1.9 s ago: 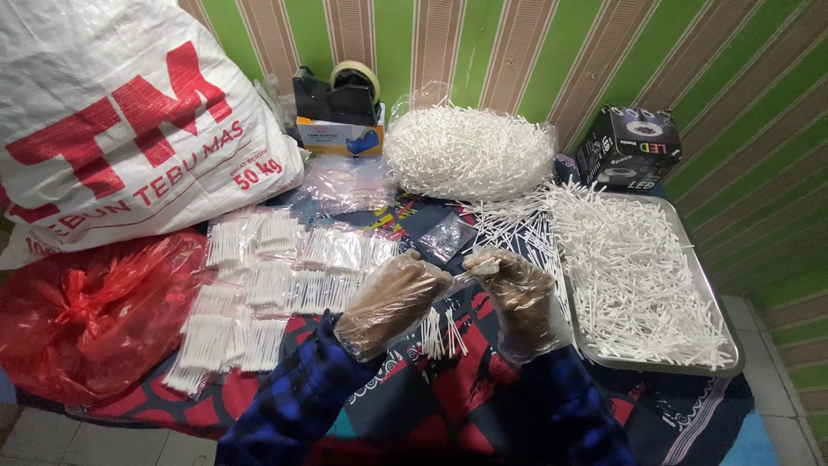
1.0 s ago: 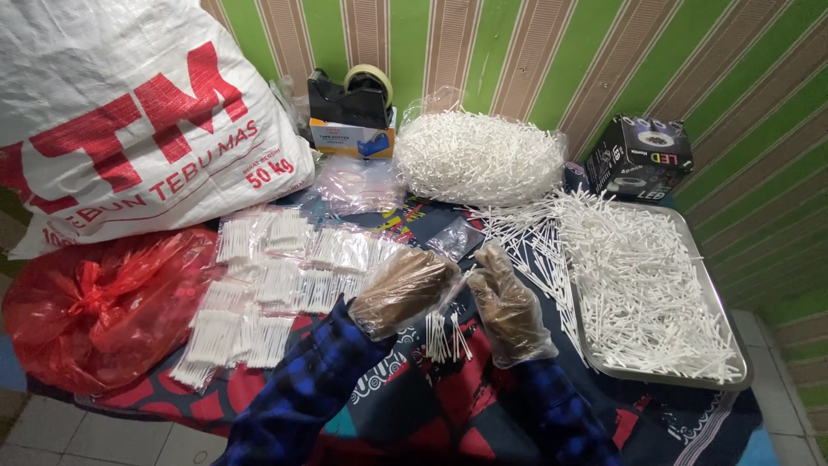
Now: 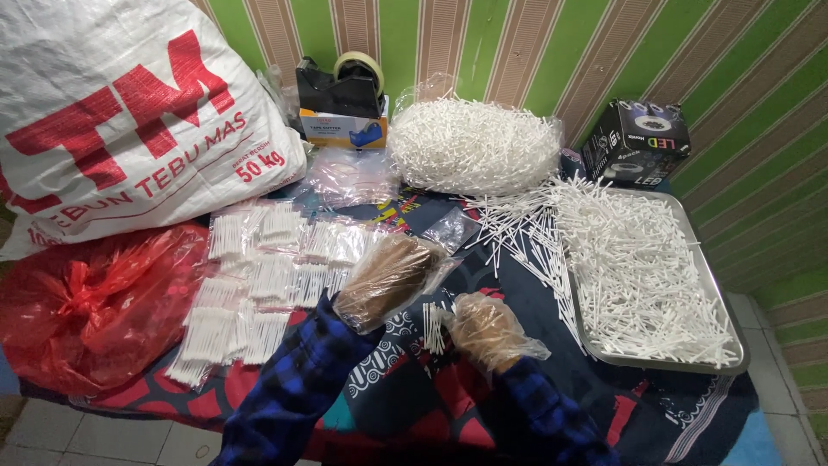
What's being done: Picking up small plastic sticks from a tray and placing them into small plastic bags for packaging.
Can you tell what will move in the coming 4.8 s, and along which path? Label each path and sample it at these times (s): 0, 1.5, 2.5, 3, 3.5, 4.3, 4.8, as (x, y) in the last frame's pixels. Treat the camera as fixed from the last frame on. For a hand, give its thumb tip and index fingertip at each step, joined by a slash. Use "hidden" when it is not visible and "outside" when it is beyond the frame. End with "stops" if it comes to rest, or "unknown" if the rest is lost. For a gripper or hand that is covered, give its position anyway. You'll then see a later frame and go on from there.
bunch of white cotton swabs: (450, 324) (469, 263) hidden hidden hidden hidden hidden
bunch of white cotton swabs: (435, 328) (435, 328) (435, 328) (435, 328) (438, 323) (472, 296) (474, 267)
left hand: (430, 268)/(424, 274) (446, 274)/(442, 276) (449, 271)/(441, 273) (433, 265)/(423, 270) (423, 261)/(417, 265) (428, 262)/(424, 268) (446, 274)/(432, 281)
right hand: (440, 315)/(455, 312) (477, 261)/(480, 255) (472, 273)/(476, 251) (448, 299)/(462, 304) (438, 310)/(449, 311) (461, 297)/(461, 302) (488, 271)/(493, 266)

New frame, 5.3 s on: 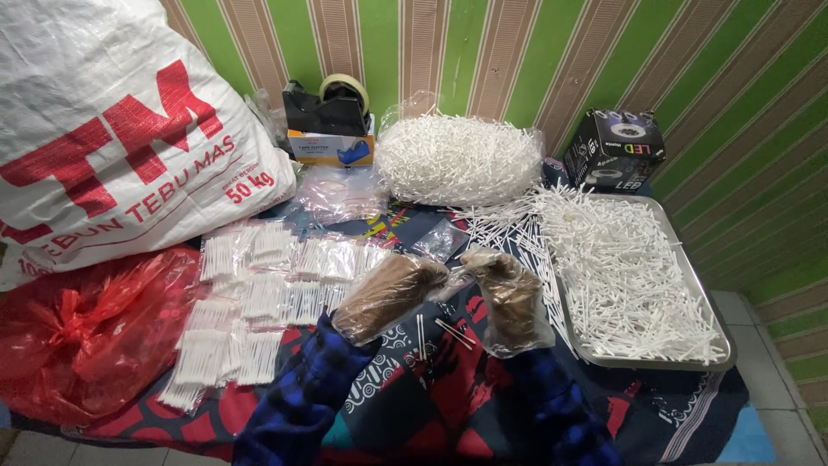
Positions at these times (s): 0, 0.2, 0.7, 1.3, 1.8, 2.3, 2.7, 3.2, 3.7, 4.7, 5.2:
small clear plastic bag: (450, 283) (450, 283) (447, 290) (447, 283) (431, 273) (426, 272) (429, 273) (429, 272) (438, 279) (452, 285) (455, 281)
few white cotton swabs: (439, 335) (439, 335) (439, 335) (439, 335) (435, 331) (421, 323) (430, 317) (445, 309) (465, 299) (460, 273) hidden
left hand: (437, 289)/(425, 296) (437, 285)/(430, 287) (439, 290)/(432, 291) (426, 287)/(436, 283) (421, 271)/(409, 277) (409, 265)/(407, 266) (416, 271)/(410, 275) (422, 271)/(408, 278) (433, 275)/(415, 279) (445, 282)/(444, 284) (446, 278)/(443, 284)
right hand: (468, 274)/(470, 266) (466, 275)/(469, 271) (455, 282)/(462, 255) (464, 279)/(451, 273) (439, 333)/(459, 329) (403, 334)/(431, 325) (404, 325)/(426, 322) (424, 323)/(425, 322) (469, 299)/(467, 292) (473, 281)/(470, 259) (465, 275)/(466, 254)

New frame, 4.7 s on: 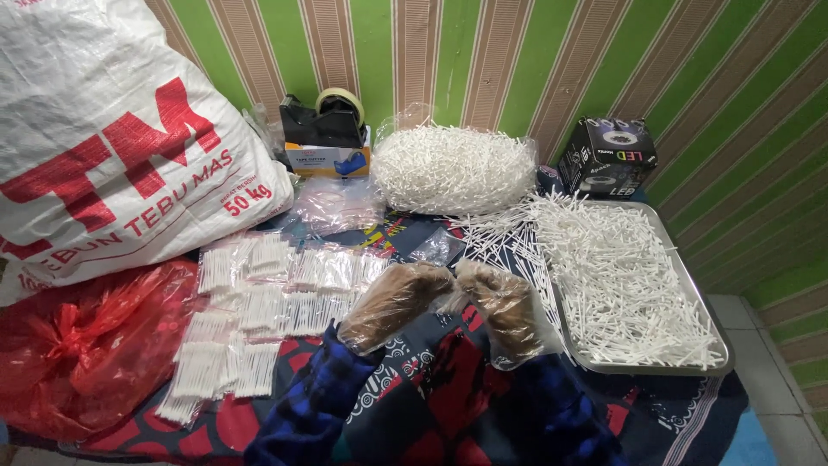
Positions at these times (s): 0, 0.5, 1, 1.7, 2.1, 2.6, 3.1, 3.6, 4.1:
small clear plastic bag: (449, 296) (452, 292) (452, 293) (454, 284) (450, 289) (446, 292) (442, 292) (434, 287) (442, 284)
left hand: (442, 294)/(440, 295) (443, 290)/(440, 296) (441, 286)/(446, 276) (445, 293)/(445, 287) (444, 294)/(442, 291) (443, 291)/(445, 283) (448, 302)/(445, 289) (435, 293)/(437, 280) (443, 289)/(445, 277)
right hand: (470, 292)/(466, 270) (462, 286)/(462, 266) (460, 292)/(455, 281) (450, 274)/(452, 272) (445, 286)/(448, 280) (446, 302)/(444, 295) (443, 308)/(438, 293) (440, 313)/(437, 295) (447, 305)/(451, 303)

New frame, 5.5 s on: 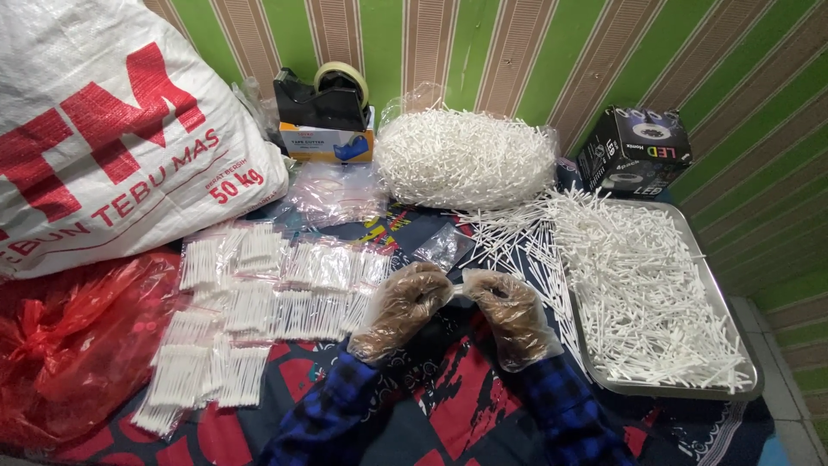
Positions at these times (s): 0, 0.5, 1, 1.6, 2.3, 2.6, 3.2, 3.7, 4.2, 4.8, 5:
small clear plastic bag: (461, 293) (457, 296) (455, 293) (458, 283) (458, 296) (447, 282) (449, 287) (455, 293) (457, 286) (455, 286) (447, 281)
left hand: (449, 293)/(449, 286) (446, 301)/(451, 293) (442, 296)/(448, 291) (446, 285)/(445, 270) (460, 304)/(457, 288) (450, 282)/(448, 264) (454, 301)/(452, 279) (452, 311)/(458, 300) (461, 304)/(457, 271) (456, 297)/(456, 286) (453, 295)/(450, 285)
right hand: (459, 289)/(464, 279) (457, 289)/(461, 281) (457, 291)/(460, 281) (459, 274)/(472, 259) (467, 298)/(468, 278) (451, 300)/(453, 287) (450, 294)/(449, 297) (458, 297)/(454, 285) (472, 297)/(472, 283) (438, 305)/(442, 291) (448, 307)/(450, 285)

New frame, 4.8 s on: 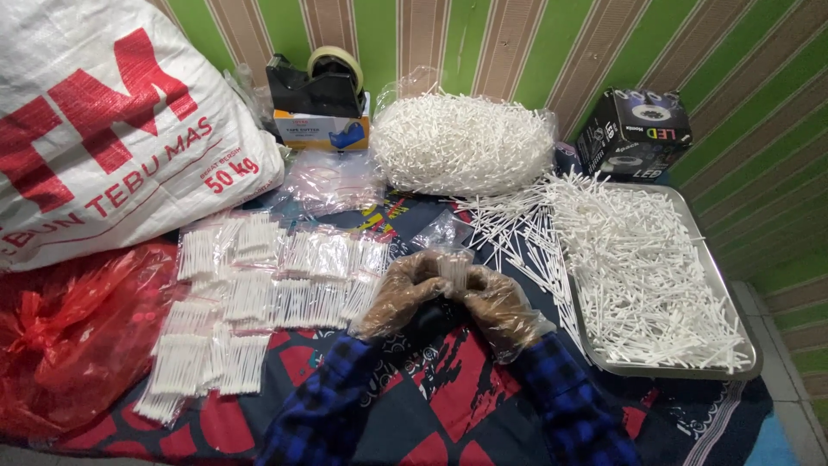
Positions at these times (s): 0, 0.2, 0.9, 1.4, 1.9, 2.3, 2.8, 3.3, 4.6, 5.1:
left hand: (453, 283)/(453, 273) (451, 282)/(447, 272) (452, 293)/(450, 284) (449, 292)/(452, 288) (450, 292)/(452, 285) (444, 297)/(453, 290) (441, 293)/(451, 286) (442, 294)/(448, 286) (444, 272)/(439, 275) (445, 274)/(438, 257)
right hand: (436, 292)/(440, 279) (446, 295)/(448, 273) (447, 289)/(451, 279) (449, 272)/(454, 271) (450, 287)/(462, 251) (448, 295)/(439, 282) (444, 294)/(440, 279) (455, 289)/(448, 283) (454, 292)/(458, 278) (450, 299)/(454, 284)

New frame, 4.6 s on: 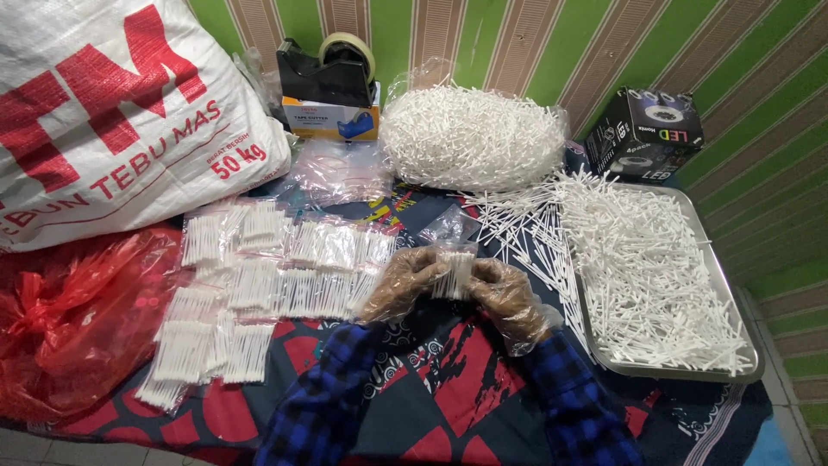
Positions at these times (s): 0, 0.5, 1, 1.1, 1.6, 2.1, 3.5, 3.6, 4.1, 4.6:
small clear plastic bag: (453, 274) (446, 265) (451, 269) (451, 273) (461, 278) (462, 288) (454, 288) (455, 288) (457, 289) (461, 307)
left hand: (456, 263)/(449, 266) (455, 266)/(449, 248) (451, 275)/(452, 261) (448, 279)/(448, 265) (461, 294)/(467, 276) (458, 291)/(460, 278) (446, 263)/(446, 264) (447, 263)/(448, 263) (449, 265)/(449, 266) (456, 279)/(456, 280)
right hand: (462, 284)/(465, 270) (457, 291)/(462, 276) (456, 289)/(453, 282) (455, 284)/(455, 274) (463, 274)/(462, 271) (474, 255)/(475, 273) (459, 293)/(464, 287) (462, 289)/(465, 285) (465, 284)/(467, 289) (477, 272)/(475, 283)

